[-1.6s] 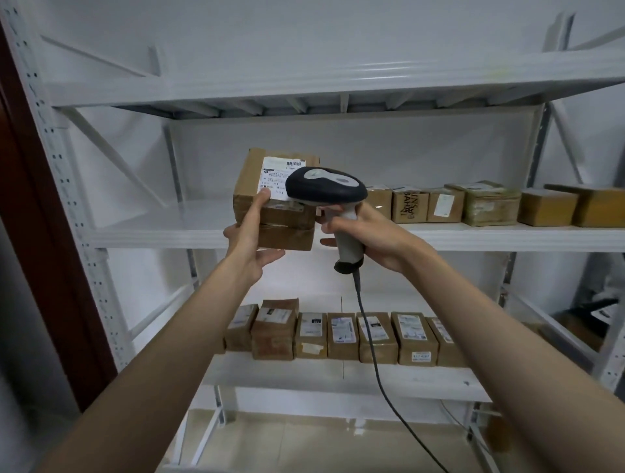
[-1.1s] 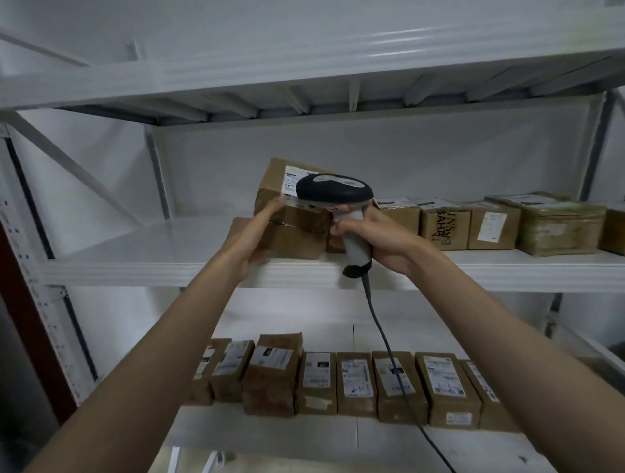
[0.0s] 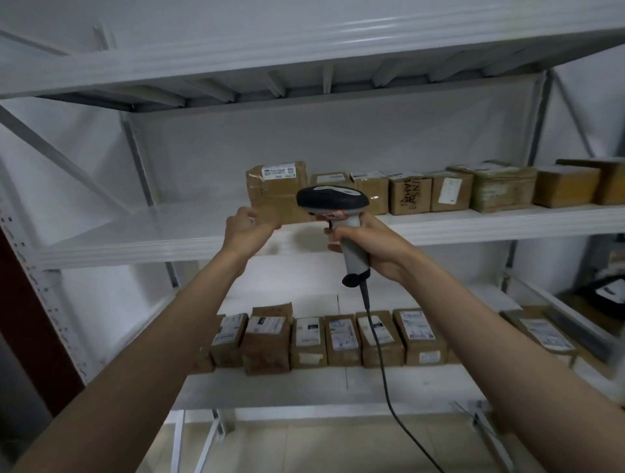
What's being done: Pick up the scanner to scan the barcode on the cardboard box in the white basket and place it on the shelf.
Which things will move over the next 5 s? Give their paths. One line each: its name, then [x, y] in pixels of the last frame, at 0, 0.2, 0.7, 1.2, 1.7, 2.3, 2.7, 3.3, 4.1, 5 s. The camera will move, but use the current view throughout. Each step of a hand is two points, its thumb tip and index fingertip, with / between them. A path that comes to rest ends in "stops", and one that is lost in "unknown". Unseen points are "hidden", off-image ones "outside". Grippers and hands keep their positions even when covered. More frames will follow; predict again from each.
black and grey barcode scanner: [342, 217] [374, 269] outside hidden hidden hidden hidden hidden hidden hidden
left hand: [280, 218]/[263, 212] [304, 270]/[291, 266] outside unknown
right hand: [328, 238]/[323, 219] [354, 296]/[349, 271] outside unknown

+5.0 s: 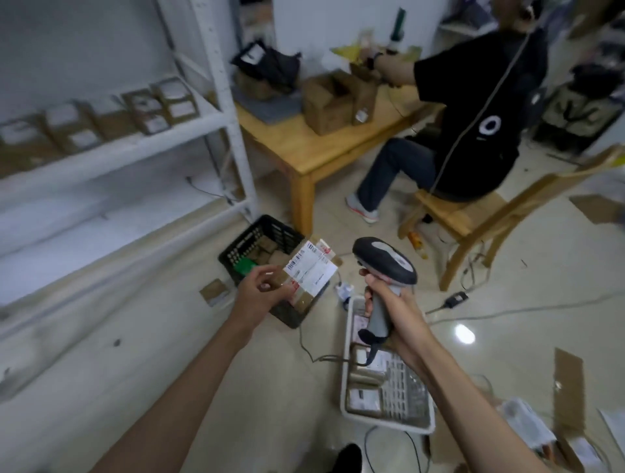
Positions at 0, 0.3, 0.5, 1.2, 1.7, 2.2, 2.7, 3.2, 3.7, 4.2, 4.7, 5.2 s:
black and grey barcode scanner: [384, 278] [222, 284] [107, 297] outside outside outside outside outside outside outside outside [117, 205]
small box with red-printed tape: [307, 273] [145, 277] [25, 287] outside outside outside outside outside outside outside outside hidden
left hand: [295, 289]/[281, 271] [138, 301]/[117, 278] [28, 315]/[0, 288] outside outside outside outside outside outside outside outside [87, 213]/[91, 213]
right hand: [366, 278]/[362, 284] [207, 299]/[206, 286] [86, 319]/[93, 281] outside outside outside outside outside outside outside outside [93, 221]/[104, 215]

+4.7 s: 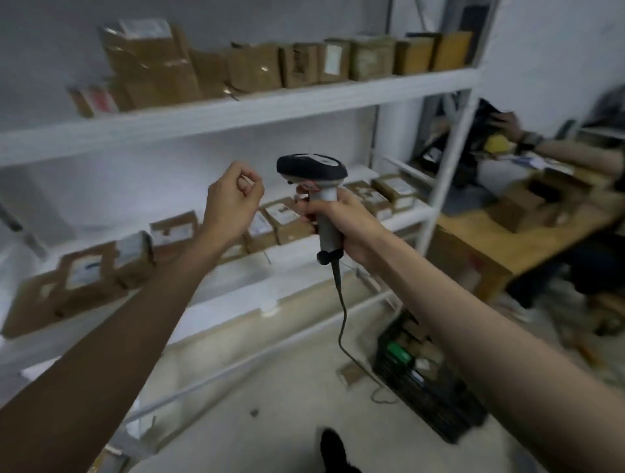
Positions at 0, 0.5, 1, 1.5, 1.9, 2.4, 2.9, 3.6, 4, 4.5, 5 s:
black and grey barcode scanner: [319, 186] outside outside outside outside outside outside outside outside outside outside
flat cardboard box marked 4-3-8: hidden hidden outside outside outside outside outside outside outside outside [608, 444]
left hand: [257, 184]/[258, 183] [535, 342]/[540, 343] outside outside outside outside outside outside outside outside outside
right hand: [300, 209]/[297, 195] [606, 369]/[608, 361] outside outside outside outside outside outside outside outside outside

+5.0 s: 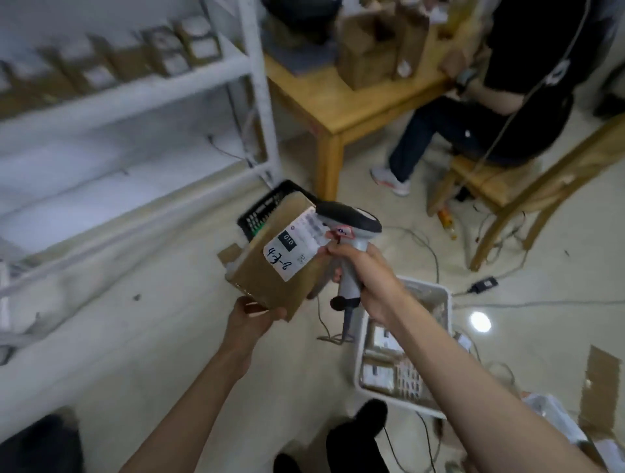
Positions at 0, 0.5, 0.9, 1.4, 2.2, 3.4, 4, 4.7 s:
black and grey barcode scanner: [351, 242] outside outside hidden outside outside outside outside
flat cardboard box marked 4-3-8: [281, 255] outside outside outside hidden outside outside hidden
left hand: [289, 315]/[270, 301] [8, 271]/outside outside outside outside outside outside [8, 94]/[18, 112]
right hand: [325, 251]/[325, 244] outside unknown

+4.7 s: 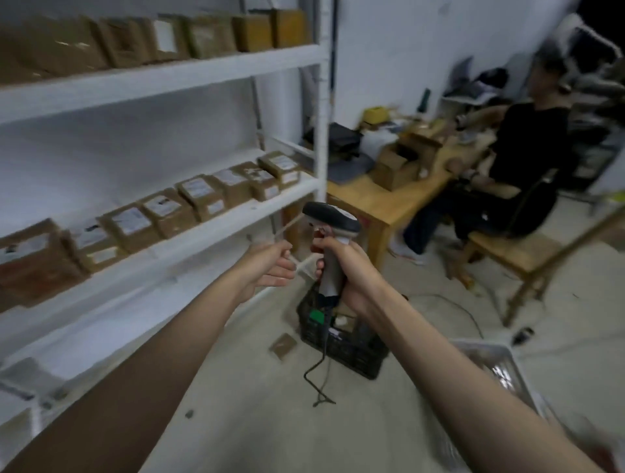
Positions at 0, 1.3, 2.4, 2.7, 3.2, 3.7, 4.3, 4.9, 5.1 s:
black and grey barcode scanner: [333, 237] outside [518, 419] [503, 418] [501, 418] [549, 406] [593, 338] [490, 312] [458, 308]
box with pink and white 15H label: hidden [476, 406] [476, 406] [476, 404] [474, 412] [504, 396] [524, 340] [426, 334] [398, 341]
left hand: [289, 246]/[291, 257] [569, 354]/[569, 359] [482, 392]/[483, 397] [472, 400]/[460, 390] [479, 408]/[461, 401] [500, 388]/[484, 389] [523, 341]/[500, 339] [434, 353]/[403, 348] [409, 367]/[374, 362]
right hand: [311, 246]/[314, 240] [614, 373]/[615, 372] [506, 410]/[503, 410] [492, 412]/[490, 407] [489, 414]/[488, 411] [532, 403]/[533, 399] [578, 341]/[566, 326] [482, 331]/[466, 317] [453, 331]/[442, 321]

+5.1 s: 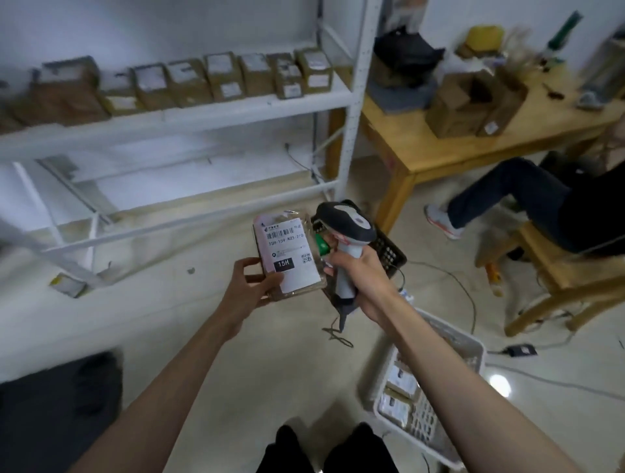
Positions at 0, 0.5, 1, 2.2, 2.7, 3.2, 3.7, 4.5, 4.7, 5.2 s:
black and grey barcode scanner: [347, 243] [249, 167] [203, 126] outside outside outside outside outside outside outside
box with pink and white 15H label: [289, 254] [172, 181] [112, 107] outside outside outside outside outside outside outside
left hand: [282, 276]/[262, 262] [181, 214]/[141, 202] [135, 151]/[70, 128] outside outside outside outside outside outside outside
right hand: [327, 260]/[324, 248] [230, 191]/[230, 170] [179, 155]/[178, 133] outside outside outside outside outside outside outside

